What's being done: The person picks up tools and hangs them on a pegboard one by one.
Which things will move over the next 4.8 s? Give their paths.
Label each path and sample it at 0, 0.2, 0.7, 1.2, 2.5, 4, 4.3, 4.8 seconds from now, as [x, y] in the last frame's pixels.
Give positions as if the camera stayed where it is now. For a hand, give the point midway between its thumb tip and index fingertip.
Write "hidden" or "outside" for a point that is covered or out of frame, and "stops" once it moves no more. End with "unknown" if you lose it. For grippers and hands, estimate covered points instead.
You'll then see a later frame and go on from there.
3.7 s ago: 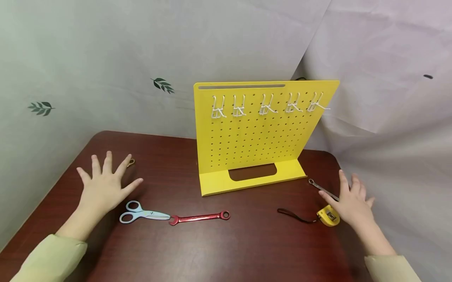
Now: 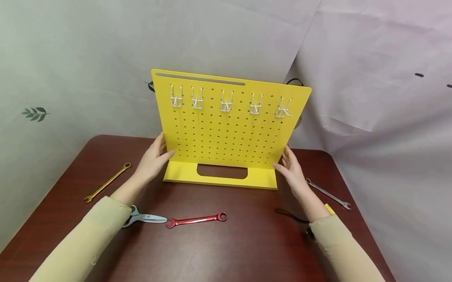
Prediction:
silver wrench: [328, 193] [328, 193] [328, 193] [328, 193] [328, 193] [321, 188] stops
left hand: [162, 141] [162, 141] [161, 145] [180, 158] [295, 183] [306, 181] [307, 183] [306, 188]
right hand: [278, 154] [278, 153] [281, 156] [292, 167] [344, 179] [328, 193] [326, 195] [326, 196]

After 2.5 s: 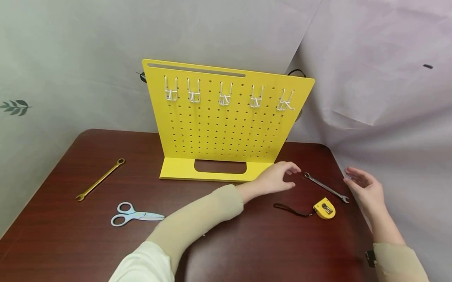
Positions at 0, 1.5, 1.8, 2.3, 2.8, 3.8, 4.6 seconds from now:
silver wrench: [326, 187] [322, 184] [322, 185] [323, 187] [322, 187] [323, 187] [319, 176]
left hand: [296, 179] [306, 177] [307, 178] [306, 183] [305, 183] [308, 183] [309, 161]
right hand: [346, 174] [328, 187] [327, 190] [326, 191] [326, 192] [329, 193] [317, 182]

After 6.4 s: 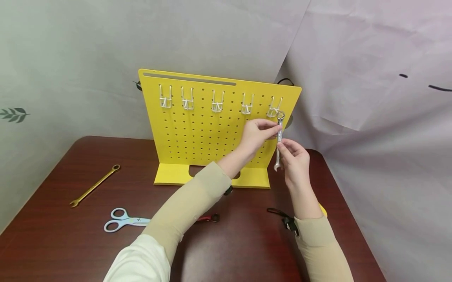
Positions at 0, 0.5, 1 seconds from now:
silver wrench: [279, 141] [273, 138] [270, 136]
left hand: [279, 126] [274, 123] [270, 125]
right hand: [277, 143] [271, 139] [268, 135]

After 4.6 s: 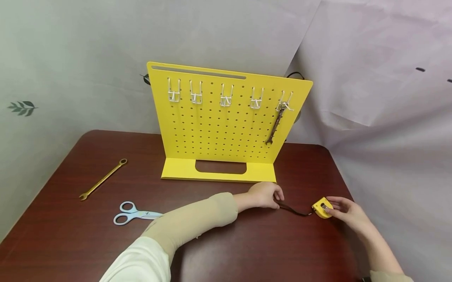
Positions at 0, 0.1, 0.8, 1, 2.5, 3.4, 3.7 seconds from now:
yellow tape measure: [323, 208] [324, 208] [324, 208] [327, 208] [325, 203] [299, 186] [289, 177]
left hand: [279, 207] [279, 209] [277, 209] [276, 206] [283, 183] [264, 145] [260, 127]
right hand: [327, 206] [326, 206] [322, 208] [325, 207] [323, 202] [296, 183] [286, 173]

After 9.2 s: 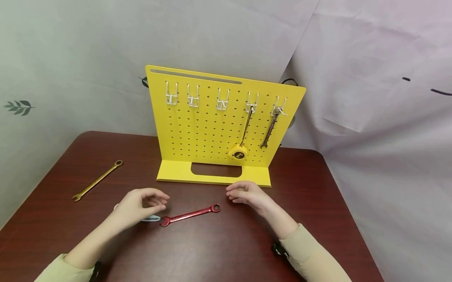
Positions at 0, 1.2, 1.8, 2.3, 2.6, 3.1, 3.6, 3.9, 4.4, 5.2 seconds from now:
red wrench: [190, 215] [194, 214] [193, 213] [193, 213] [194, 212] [197, 210] [201, 202] [204, 192] [209, 171] [219, 139]
left hand: [161, 206] [179, 221] [178, 220] [176, 220] [177, 219] [181, 221] [188, 214] [192, 206] [198, 186] [213, 152]
right hand: [225, 194] [217, 208] [214, 212] [213, 211] [214, 208] [217, 203] [219, 186] [218, 172] [224, 152] [226, 117]

